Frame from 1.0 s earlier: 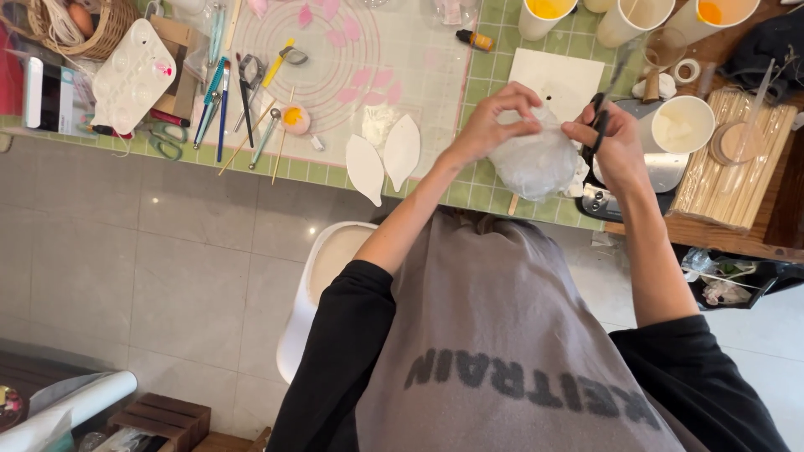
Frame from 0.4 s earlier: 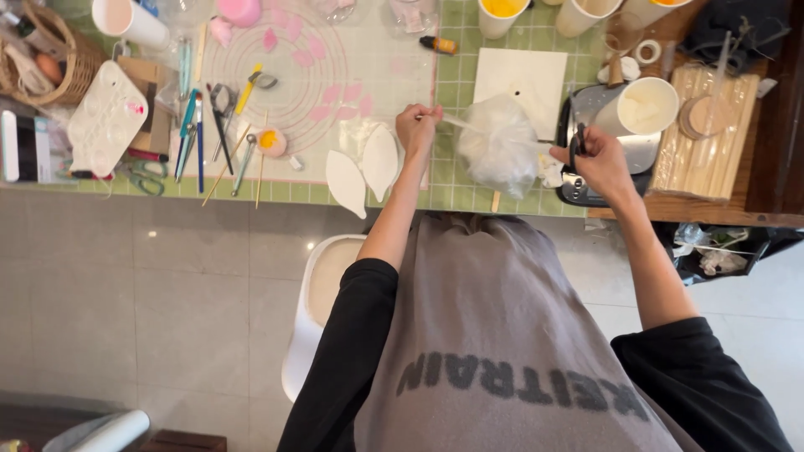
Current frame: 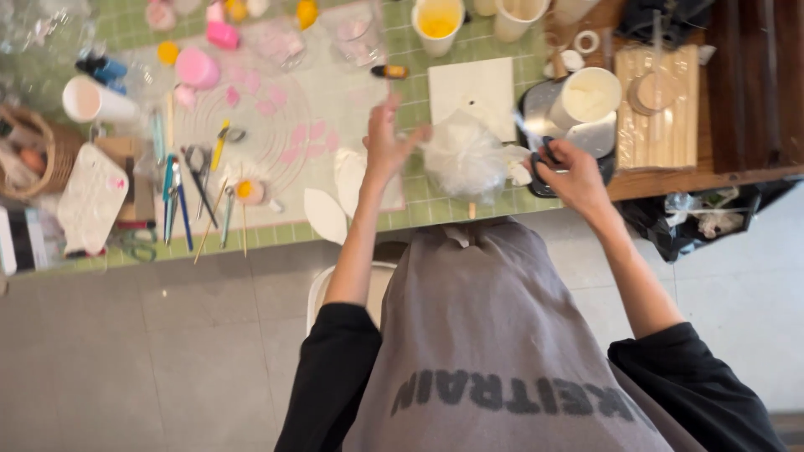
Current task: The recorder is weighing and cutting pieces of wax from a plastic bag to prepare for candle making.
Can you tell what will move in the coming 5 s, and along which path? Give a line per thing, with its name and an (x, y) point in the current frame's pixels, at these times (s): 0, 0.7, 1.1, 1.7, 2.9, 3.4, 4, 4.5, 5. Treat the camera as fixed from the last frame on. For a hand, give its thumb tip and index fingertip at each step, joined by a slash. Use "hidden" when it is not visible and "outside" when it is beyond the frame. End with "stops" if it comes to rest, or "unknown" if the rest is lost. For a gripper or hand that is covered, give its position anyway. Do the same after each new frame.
clear plastic bag of white wax: (465, 154) (504, 168) outside outside hidden hidden hidden hidden hidden
black-handled scissors: (539, 149) (748, 136) outside (780, 135) (451, 123) (447, 116) stops
crumpled white tissue: (519, 171) (519, 171) (519, 171) (519, 171) (519, 171) (518, 137) (516, 99) (481, 135) (490, 151)
left hand: (424, 127)/(405, 110) (482, 164)/(481, 161) outside (780, 87)/(780, 58) (452, 130)/(458, 115) (523, 124)/(527, 118) (502, 92)/(512, 70) (292, 197)/(290, 188) (307, 118)/(313, 109)
right hand: (527, 166)/(541, 160) (776, 150)/(754, 140) outside outside (464, 131)/(471, 122) (518, 129)/(526, 117) (532, 105)/(533, 101) (488, 126)/(485, 120) (398, 146)/(397, 141)

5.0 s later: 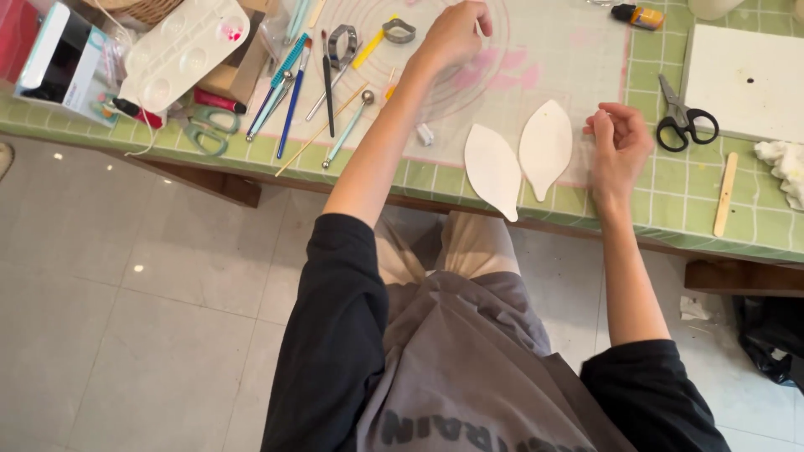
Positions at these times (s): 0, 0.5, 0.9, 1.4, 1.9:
left hand: (469, 39)/(484, 30) (490, 46)/(498, 40) (495, 40)/(498, 36) (497, 47)/(501, 43) unknown
right hand: (602, 113)/(602, 107) (600, 109)/(596, 107) (604, 107)/(599, 105) (606, 103)/(599, 101) (580, 100)/(575, 84)

